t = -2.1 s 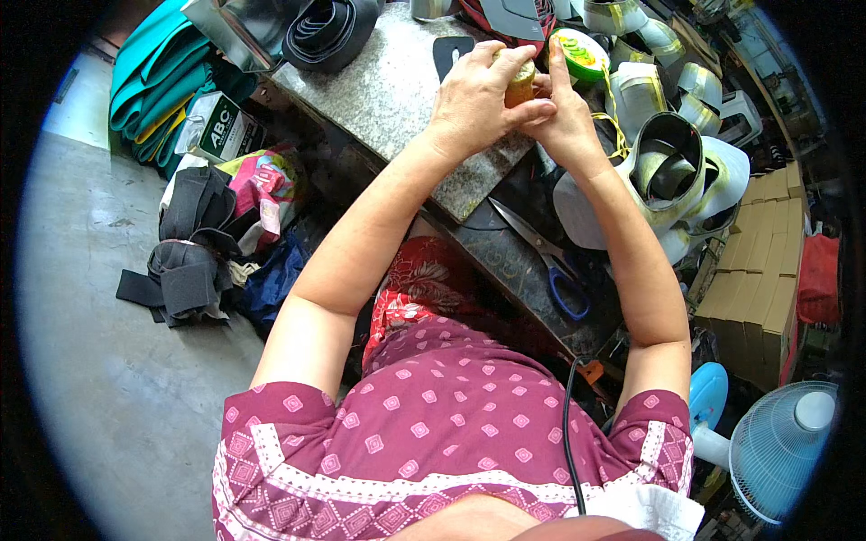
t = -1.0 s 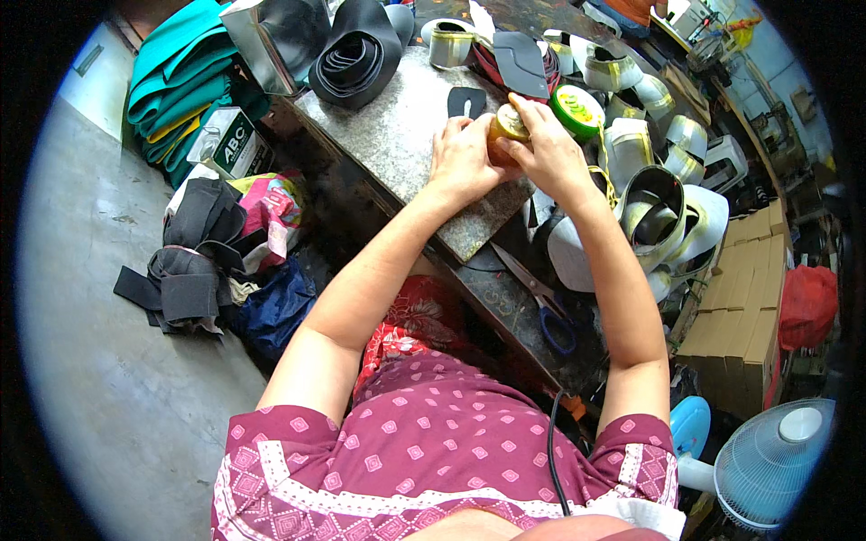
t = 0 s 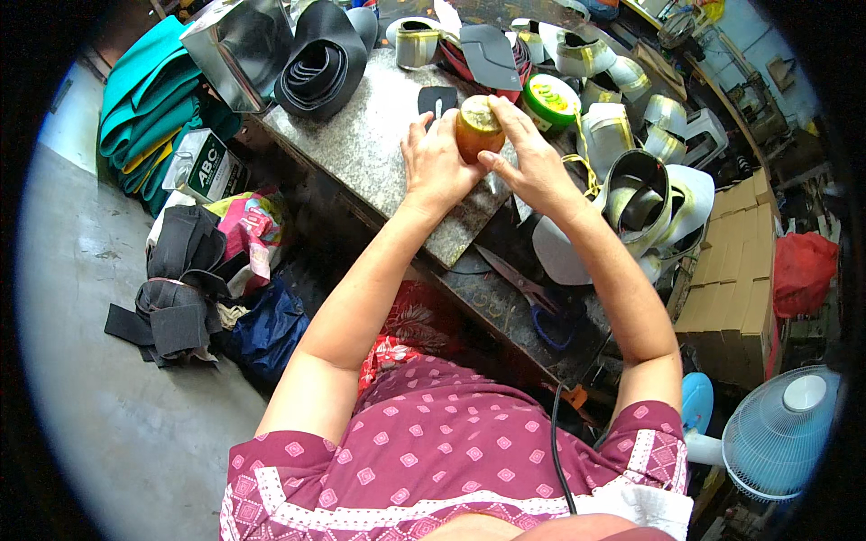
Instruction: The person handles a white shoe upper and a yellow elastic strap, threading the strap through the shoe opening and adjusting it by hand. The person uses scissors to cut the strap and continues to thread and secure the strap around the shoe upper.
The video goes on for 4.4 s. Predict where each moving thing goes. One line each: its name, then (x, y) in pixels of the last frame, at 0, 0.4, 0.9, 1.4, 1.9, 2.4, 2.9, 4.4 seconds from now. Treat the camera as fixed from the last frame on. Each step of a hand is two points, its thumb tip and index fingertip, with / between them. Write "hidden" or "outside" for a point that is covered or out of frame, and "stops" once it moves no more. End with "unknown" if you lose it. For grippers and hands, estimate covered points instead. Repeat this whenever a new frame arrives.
amber glue jar with yellow lid: (479, 130) (479, 127) (481, 127) (481, 125) (485, 127) (483, 125) (458, 113) (425, 94)
black U-shaped fabric piece: (437, 101) (437, 101) (437, 101) (437, 101) (437, 101) (437, 101) (437, 101) (514, 215)
left hand: (490, 160)/(459, 114) (491, 166)/(456, 111) (493, 162)/(453, 109) (486, 154)/(454, 114) (494, 162)/(454, 110) (491, 160)/(454, 105) (477, 146)/(403, 92) (438, 110)/(385, 73)
right hand: (481, 156)/(494, 102) (508, 90)/(490, 82) (552, 76)/(488, 48) (474, 152)/(465, 110) (497, 143)/(479, 118) (472, 193)/(498, 171) (550, 212)/(558, 161) (526, 214)/(530, 207)

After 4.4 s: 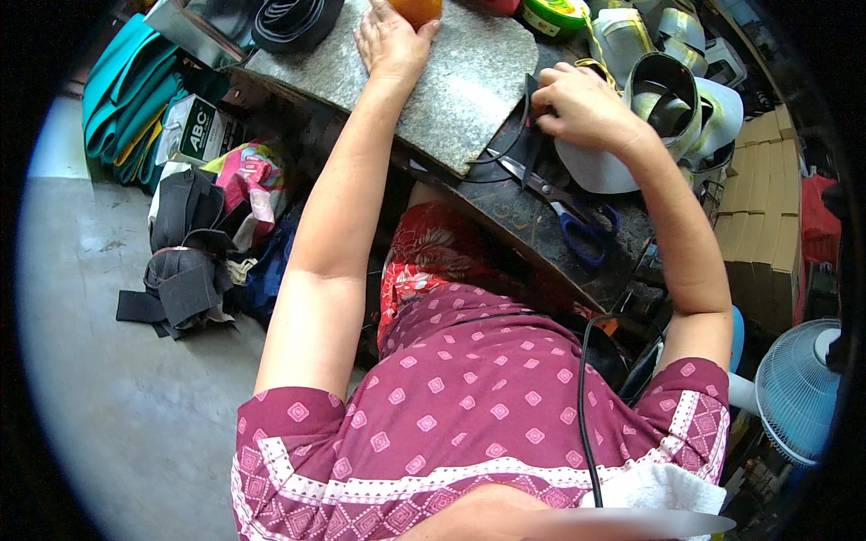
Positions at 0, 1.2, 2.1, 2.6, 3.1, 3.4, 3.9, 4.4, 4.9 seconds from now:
black U-shaped fabric piece: (530, 122) (580, 261) stops
left hand: (433, 23)/outside (401, 24)/(348, 2) (428, 18)/outside (552, 125)/(548, 98) (542, 81)/(550, 87) (560, 113)/(566, 98) (516, 67)/(523, 82) (553, 115)/(556, 112) (520, 72)/(519, 72)
right hand: (544, 119)/(547, 112) (633, 230)/(657, 189) (592, 229)/(602, 191) (617, 170)/(622, 139) (574, 112)/(595, 70) (576, 113)/(598, 71) (632, 106)/(603, 68) (638, 128)/(607, 69) (668, 128)/(618, 68)

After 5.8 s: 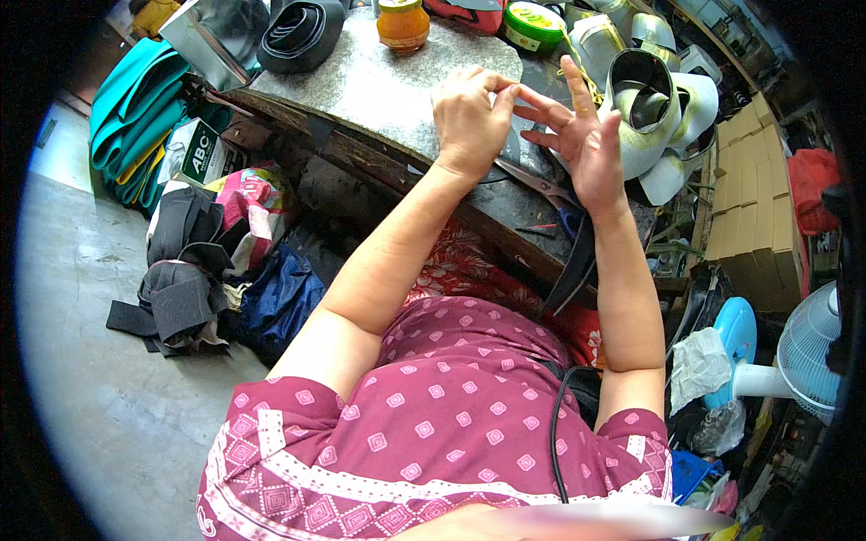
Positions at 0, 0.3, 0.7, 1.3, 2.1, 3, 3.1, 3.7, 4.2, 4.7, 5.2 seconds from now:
white shoe upper: (633, 124) (633, 124) (633, 124) (633, 124) (637, 110) (616, 69) (590, 50) (564, 29) stops
white shoe upper: (693, 108) (693, 108) (693, 108) (693, 108) (693, 108) (693, 108) (693, 108) (693, 108) (693, 108) (693, 108) (669, 102)
white shoe upper: (666, 176) (666, 176) (666, 176) (666, 176) (666, 176) (666, 176) (666, 176) (666, 176) (666, 176) (662, 165) (649, 159)
left hand: (519, 92)/(511, 89) (514, 88)/(507, 90) (500, 80)/(493, 78) (550, 150)/(524, 146) (596, 173)/(576, 94) (558, 129)/(562, 52) (535, 103)/(535, 26) (481, 76)/(458, 63) (628, 221)/(623, 193) (595, 192)/(646, 156) (636, 111)/(662, 79)
right hand: (633, 111)/(564, 61) (624, 114)/(563, 59) (666, 122)/(614, 57) (738, 141)/(762, 122) (710, 104)/(734, 97) (668, 42)/(696, 30) (653, 22)/(683, 9) (706, 71)/(731, 52) (731, 145)/(744, 153) (699, 149)/(720, 157) (681, 157)/(714, 154)

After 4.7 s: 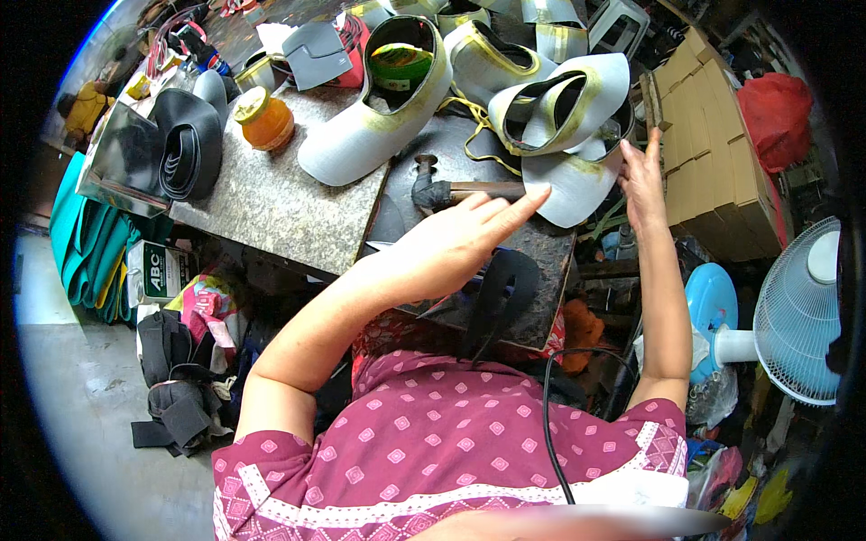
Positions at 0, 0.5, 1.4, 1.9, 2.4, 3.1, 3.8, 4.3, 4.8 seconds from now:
white shoe upper: (558, 108) (567, 105) (340, 118) (320, 166) stops
white shoe upper: (575, 179) (556, 180) (558, 152) (558, 157) (546, 139) stops
yellow elastic strap: (476, 133) (476, 133) (476, 133) (476, 133) (479, 125) (458, 210) (440, 185) (466, 171) (481, 187)
left hand: (488, 254)/(537, 199) (525, 136)/(548, 87) (284, 189)/(271, 132) (448, 175)/(464, 146) (453, 134)/(452, 123) (407, 222)/(414, 210) (438, 203)/(428, 166) (445, 162)/(461, 117) (476, 145)/(480, 130)
right hand: (621, 139)/(653, 133) (599, 158)/(643, 135) (618, 156)/(653, 126) (600, 152)/(644, 128) (577, 133)/(629, 107) (550, 145)/(568, 99) (439, 154)/(460, 79) (496, 169)/(528, 103) (511, 172)/(546, 110)

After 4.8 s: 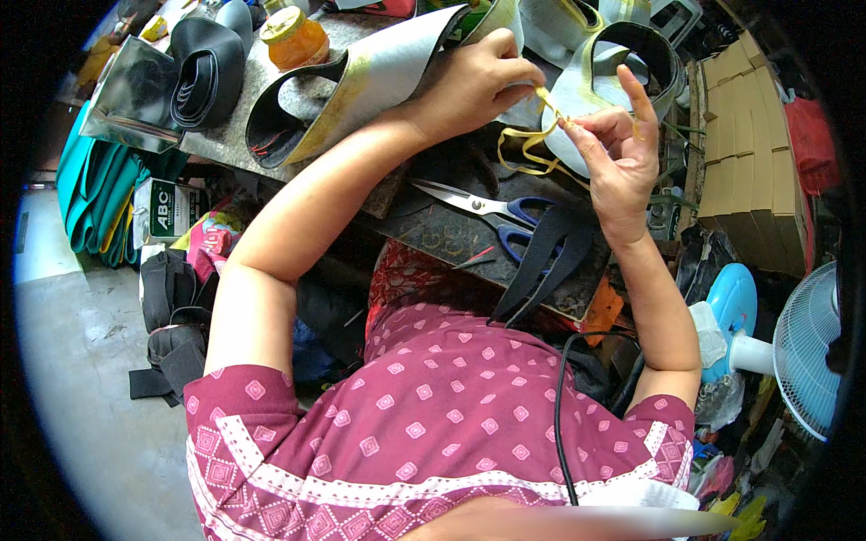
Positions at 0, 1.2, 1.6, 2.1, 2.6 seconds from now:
yellow elastic strap: (539, 138) (641, 174) (593, 217) (595, 208) (656, 267)
left hand: (534, 93)/(539, 78) (486, 63)/(485, 56) (517, 96)/(539, 103) (513, 272)/(509, 265) (638, 276)/(658, 226)
right hand: (573, 128)/(619, 69) (791, 470)/(800, 457) (811, 363)/(823, 349) (731, 227)/(769, 191) (714, 229)/(754, 173)

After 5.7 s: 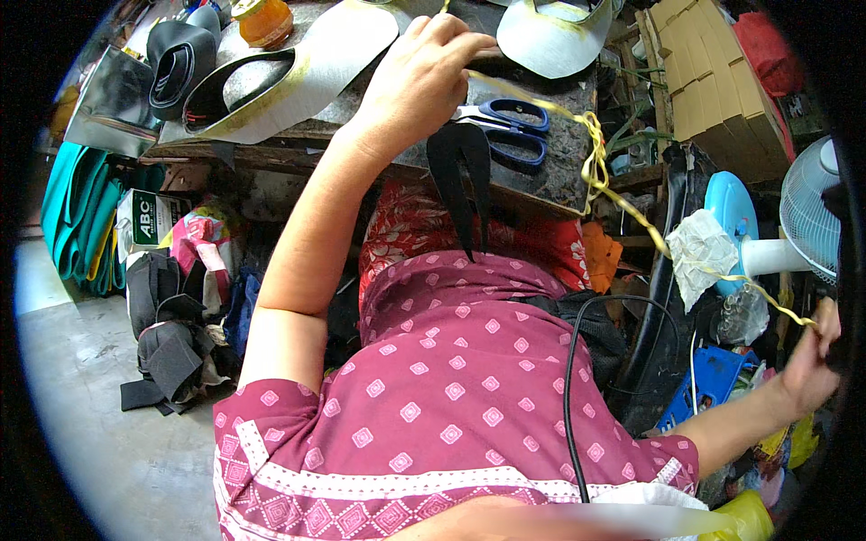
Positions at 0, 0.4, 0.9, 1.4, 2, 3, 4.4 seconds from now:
white shoe upper: (298, 78) (298, 78) (282, 82) (278, 117) (345, 8) (324, 36) (296, 65)
left hand: (459, 71)/(483, 47) (362, 78)/(335, 35) (359, 64)/(318, 43) (337, 70)/(289, 48) (341, 14)/outside (311, 31)/outside (491, 88)/(490, 83)

